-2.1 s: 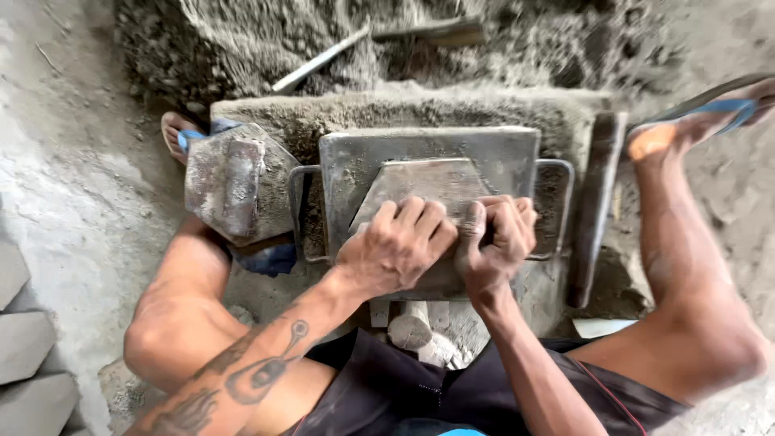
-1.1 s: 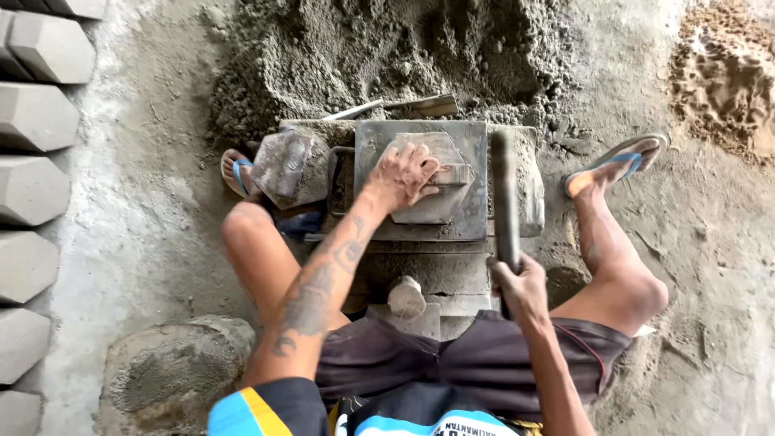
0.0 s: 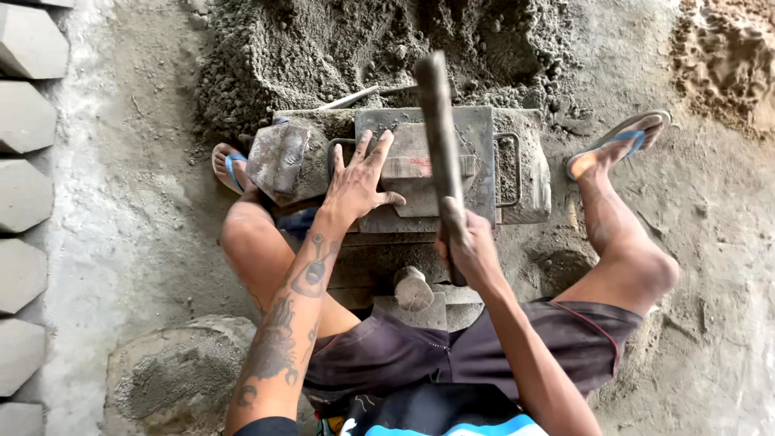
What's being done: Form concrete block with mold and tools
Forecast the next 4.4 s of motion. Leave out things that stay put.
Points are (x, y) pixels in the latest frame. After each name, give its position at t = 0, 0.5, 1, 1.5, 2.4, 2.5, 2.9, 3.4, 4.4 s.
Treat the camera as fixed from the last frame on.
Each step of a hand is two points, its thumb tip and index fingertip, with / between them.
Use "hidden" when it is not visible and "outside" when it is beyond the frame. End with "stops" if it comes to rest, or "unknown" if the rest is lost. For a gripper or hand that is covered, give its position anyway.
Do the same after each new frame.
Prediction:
hexagonal tamper with reddish handle: (421, 168) (421, 168) (421, 168) (421, 168) (429, 165) (427, 165) (344, 148) (169, 372) hidden
long metal rod: (444, 167) (466, 194) (436, 204) (461, 204) (500, 190) (495, 194) stops
left hand: (408, 204)/(389, 134) (409, 207)/(390, 138) (410, 203)/(385, 134) (407, 200)/(378, 133) (438, 179)/(422, 138) (426, 173)/(420, 149) (326, 149)/(330, 128) (158, 395)/(141, 390) (646, 269)/(650, 246)
right hand: (449, 197)/(440, 237) (470, 209)/(458, 247) (440, 216)/(436, 254) (462, 220)/(456, 256) (492, 182)/(501, 168) (459, 183)/(466, 146) (389, 162)/(376, 114) (183, 351)/(159, 347) (668, 281)/(656, 274)

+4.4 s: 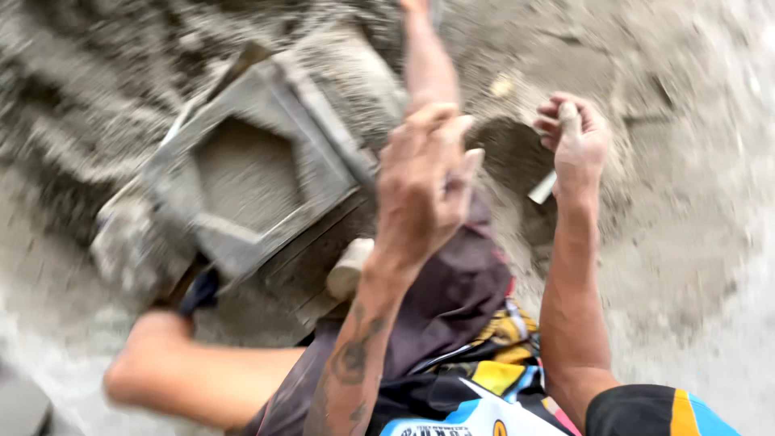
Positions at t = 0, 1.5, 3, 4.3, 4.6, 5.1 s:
flat rectangular metal scraper: (544, 188) (585, 220) (119, 264) (515, 213) (494, 217) (533, 190)
left hand: (471, 156)/(465, 123) (548, 182)/(529, 185) (18, 293)/(88, 245) (519, 122)/(531, 121) (537, 160)/(528, 154) (549, 169)/(542, 165)
right hand: (562, 109)/(549, 108) (584, 236)/(580, 236) (198, 247)/(206, 250) (516, 225)/(511, 227) (496, 222)/(492, 219) (530, 204)/(528, 199)

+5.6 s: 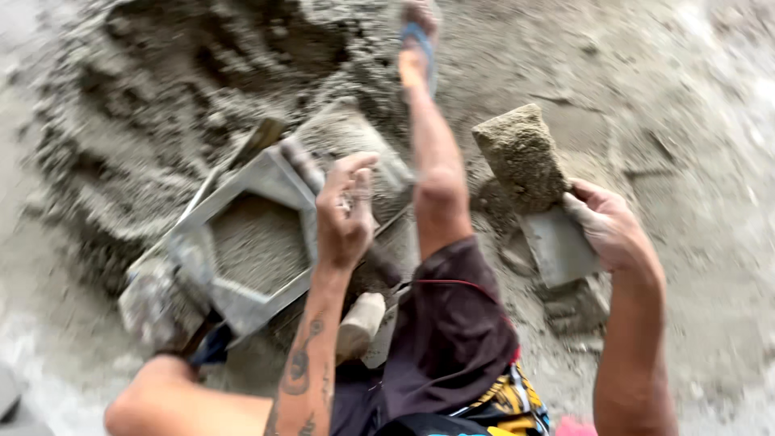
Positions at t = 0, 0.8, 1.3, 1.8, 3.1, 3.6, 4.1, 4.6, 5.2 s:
flat rectangular metal scraper: (540, 200) (292, 201) (476, 224) (593, 239) (316, 221) (192, 303) (522, 161) (499, 272) (539, 246)
left hand: (362, 174)/(376, 159) (208, 261)/(194, 230) (204, 248)/(171, 224) (233, 250)/(194, 226) (197, 292)/(166, 273) (141, 350)/(103, 315) (462, 189)/(453, 130) (532, 243)/(505, 240) (562, 220)/(538, 215)
right hand: (558, 197)/(545, 187) (293, 187)/(310, 190) unknown

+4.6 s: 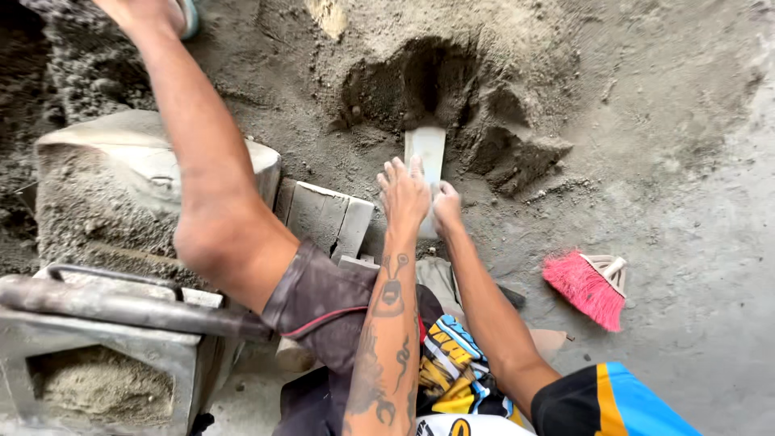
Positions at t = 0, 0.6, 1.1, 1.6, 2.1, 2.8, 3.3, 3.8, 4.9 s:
flat rectangular metal scraper: (424, 170) (442, 135) (324, 246) outside outside outside (35, 392) outside outside
left hand: (420, 159)/(397, 158) (421, 145)/(402, 132) (95, 393)/(86, 274) outside outside (126, 429)/(17, 403) outside outside outside
right hand: (433, 186)/(429, 184) (457, 136)/(453, 135) (372, 193)/(365, 185) (132, 389)/(141, 379) outside/(119, 427) (112, 371)/(147, 344) (69, 343)/(111, 321) (45, 424)/(81, 416) (49, 378)/(77, 364)

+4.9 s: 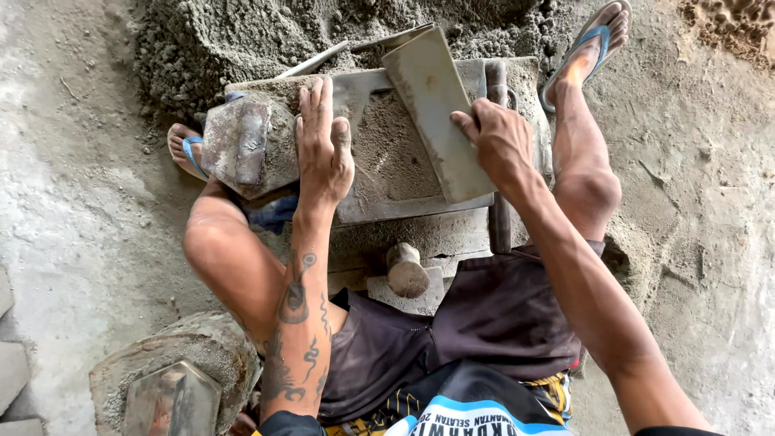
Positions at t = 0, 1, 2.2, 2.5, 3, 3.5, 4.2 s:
flat rectangular metal scraper: (440, 115) (488, 147) (381, 159) (591, 193) (638, 320) (630, 295) (630, 295)
left hand: (337, 126)/(325, 78) (371, 130)/(355, 86) (387, 124)/(365, 77) (689, 204)/(668, 122) (693, 294)/(663, 258) (678, 312)/(676, 284) (385, 157)/(378, 138)
right hand: (456, 115)/(475, 131) (492, 145)/(500, 170) (394, 159)/(397, 178) (611, 222)/(612, 237) (620, 329)/(613, 335) (655, 307)/(630, 294) (525, 153)/(457, 144)

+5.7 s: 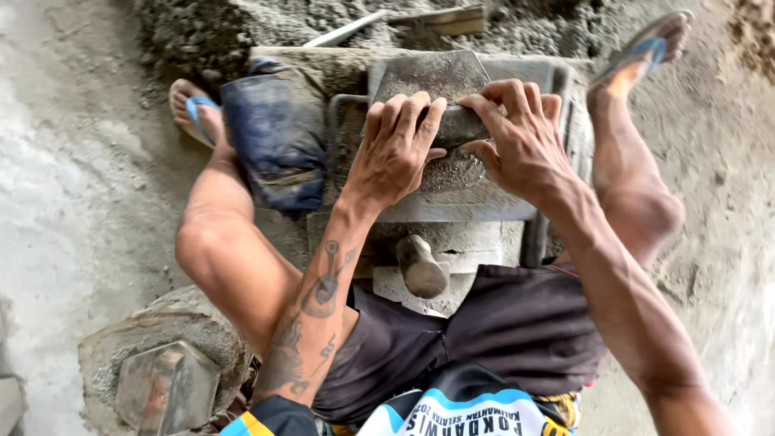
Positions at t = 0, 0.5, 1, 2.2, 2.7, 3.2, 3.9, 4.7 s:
hexagonal tamper with gray metal handle: (438, 125) (473, 143) (467, 135) (462, 147) stops
long metal rod: (547, 170) (547, 170) (547, 170) (494, 194) (465, 165) (492, 200) (519, 267) (526, 155)
left hand: (446, 147)/(436, 98) (471, 163)/(473, 120) (469, 161)/(467, 116) (400, 130)/(316, 116) (336, 113)/(337, 135) (331, 111)/(335, 129) (386, 127)/(322, 110) (399, 134)/(320, 106)
right hand: (459, 142)/(465, 98) (484, 164)/(497, 125) (477, 160)/(486, 123) (503, 200)/(484, 242) (463, 217)/(444, 258) (494, 231)/(479, 267) (537, 303)/(518, 345) (543, 196)/(509, 236)

